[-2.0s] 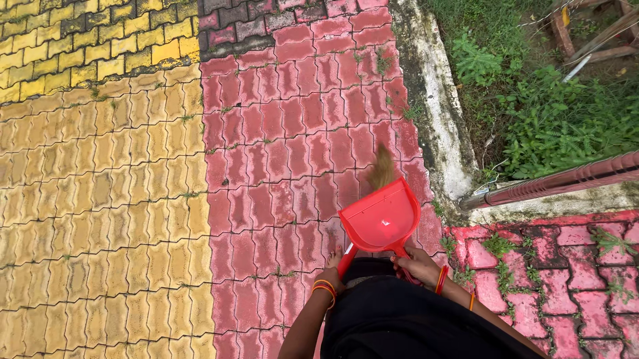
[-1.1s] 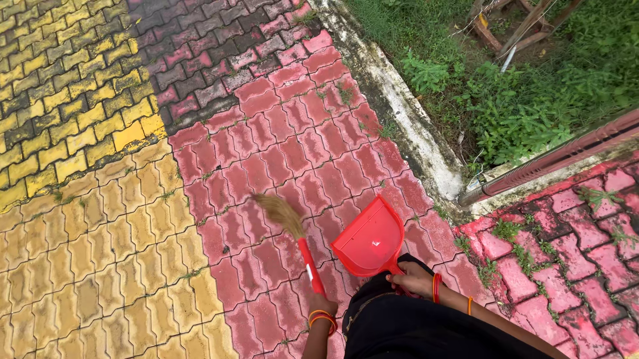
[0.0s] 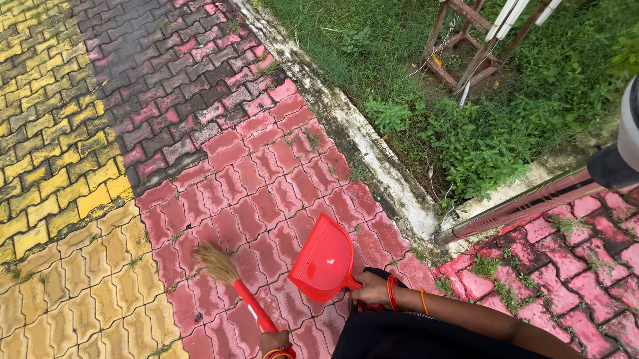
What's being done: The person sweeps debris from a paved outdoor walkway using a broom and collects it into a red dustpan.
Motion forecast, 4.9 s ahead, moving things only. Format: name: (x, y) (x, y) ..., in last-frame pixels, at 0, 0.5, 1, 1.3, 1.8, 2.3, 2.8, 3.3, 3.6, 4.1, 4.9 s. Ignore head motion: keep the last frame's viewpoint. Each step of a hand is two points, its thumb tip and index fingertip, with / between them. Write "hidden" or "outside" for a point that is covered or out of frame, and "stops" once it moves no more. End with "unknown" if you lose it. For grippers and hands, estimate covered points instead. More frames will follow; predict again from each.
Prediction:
grass broom with red handle: (240, 286) (371, 219) (243, 238) (212, 242) (318, 189) (267, 206) (325, 206) (299, 229) (242, 252) (314, 197) (330, 240)
red plastic dustpan: (324, 260) (344, 230) (336, 217) (335, 205) (331, 206) (336, 207) (347, 213) (347, 221) (345, 220) (340, 212) (361, 280)
left hand: (295, 320)/(290, 330) (356, 295)/(346, 297) (292, 275)/(284, 281) (270, 258)/(264, 265) (312, 244)/(302, 248) (274, 275)/(268, 279) (333, 290)/(322, 285) (319, 304)/(311, 310) (283, 299)/(277, 311) (295, 259)/(286, 256) (306, 294)/(302, 285)
right hand: (349, 295)/(347, 290) (367, 263)/(366, 263) (354, 248)/(354, 249) (344, 238)/(348, 242) (333, 238)/(336, 243) (344, 239)/(347, 244) (366, 244)/(366, 246) (368, 250)/(369, 253) (362, 251)/(364, 253) (333, 252)/(337, 255) (338, 327)/(349, 321)

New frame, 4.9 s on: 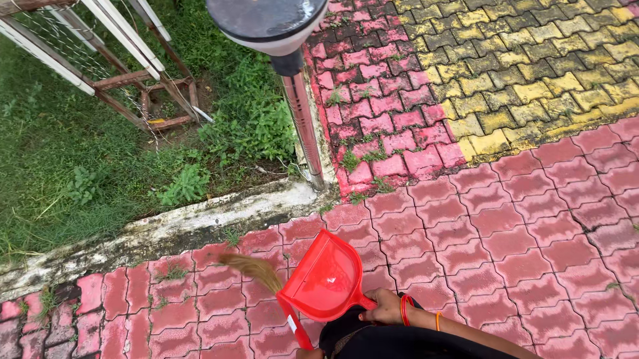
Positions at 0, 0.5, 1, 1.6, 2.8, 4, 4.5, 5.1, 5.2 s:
grass broom with red handle: (280, 296) (402, 245) (404, 234) (425, 239) (460, 290) (501, 311) outside (539, 236) (561, 250)
red plastic dustpan: (324, 278) (380, 273) (447, 263) (476, 229) (508, 350) outside outside outside outside
left hand: (324, 343)/(315, 344) (379, 358)/(367, 354) (395, 323)/(387, 318) (367, 263)/(363, 255) (397, 310)/(398, 295) (435, 342)/(427, 333) outside (495, 284)/(489, 279) (517, 295)/(510, 289)
right hand: (360, 318)/(358, 303) (415, 323)/(413, 319) (457, 317)/(456, 315) (456, 276)/(459, 269) outside outside outside outside outside

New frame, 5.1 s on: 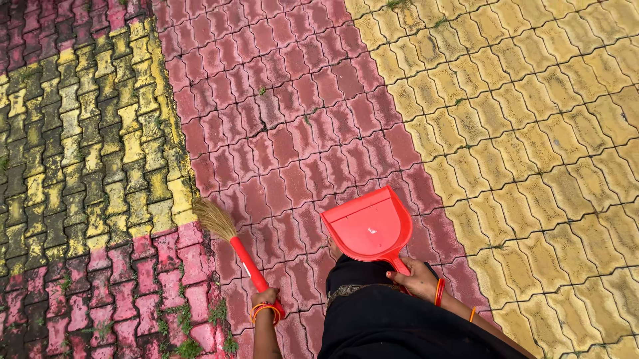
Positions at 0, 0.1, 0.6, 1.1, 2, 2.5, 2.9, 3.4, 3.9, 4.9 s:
grass broom with red handle: (236, 242) (248, 223) (363, 145) (257, 145) (349, 37) (207, 59) (299, 31) (253, 14) (229, 6) outside
red plastic dustpan: (368, 226) (363, 210) (335, 169) (337, 98) (339, 47) (318, 41) (300, 30) outside outside outside
left hand: (281, 283)/(277, 288) (289, 265)/(285, 270) (329, 207)/(324, 204) (301, 185)/(294, 191) (311, 114)/(307, 115) (241, 92)/(240, 100) (297, 91)/(294, 92) (253, 66)/(248, 75) (251, 34)/(246, 42) (187, 6)/(183, 15)
right hand: (384, 272)/(385, 265) (377, 256)/(382, 247) (349, 211)/(354, 210) (364, 133)/(364, 126) (358, 75)/(361, 75) (330, 66)/(335, 69) (312, 52)/(318, 55) (295, 8)/(297, 9) outside outside

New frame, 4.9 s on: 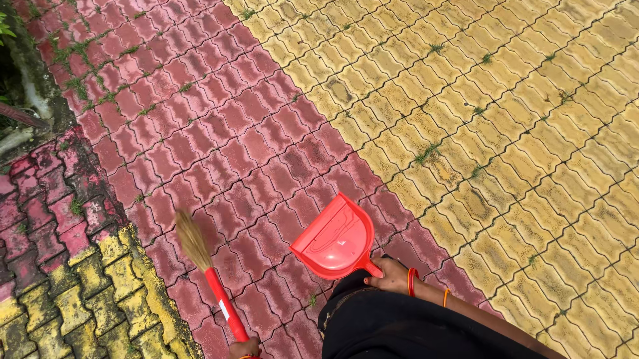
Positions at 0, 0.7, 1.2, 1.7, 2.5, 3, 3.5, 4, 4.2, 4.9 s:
grass broom with red handle: (212, 276) (338, 217) (208, 231) (221, 197) (141, 177) (176, 170) (220, 112) (128, 128) (162, 105) (164, 61)
red plastic dustpan: (335, 239) (308, 245) (269, 218) (252, 172) (218, 146) (218, 144) (193, 132) (208, 81) (210, 76) (183, 45)
left hand: (258, 333)/(253, 344) (320, 311)/(313, 306) (254, 290)/(250, 299) (259, 244)/(256, 249) (170, 238)/(168, 245) (198, 215)/(195, 217) (195, 194)/(193, 192) (172, 156)/(172, 162) (192, 136)/(190, 142) (155, 115)/(152, 118)
right hand: (364, 281)/(371, 258) (338, 283)/(340, 270) (303, 245)/(303, 232) (285, 204)/(283, 196) (239, 178)/(241, 172) (234, 178)/(240, 170) (217, 158)/(220, 154) (232, 101)/(232, 100) (234, 95)/(234, 95) (198, 65)/(206, 67)

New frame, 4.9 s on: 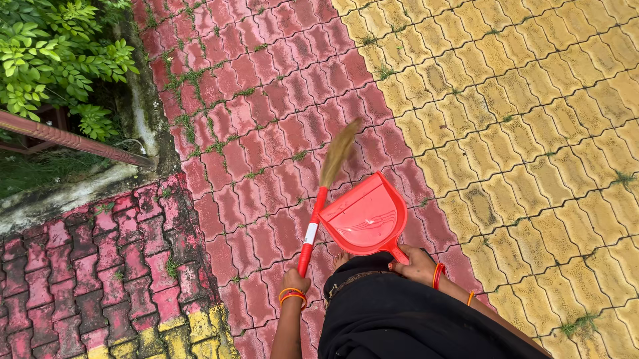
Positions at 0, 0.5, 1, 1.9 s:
grass broom with red handle: (321, 195) (263, 189) (376, 168) (334, 84)
red plastic dustpan: (365, 215) (357, 201) (335, 168) (353, 90)
left hand: (306, 278)/(299, 273) (288, 239)/(283, 240) (339, 236)/(330, 226) (330, 161)/(323, 159)
right hand: (388, 266)/(390, 254) (371, 249)/(374, 240) (356, 209)/(355, 201) (373, 123)/(372, 119)

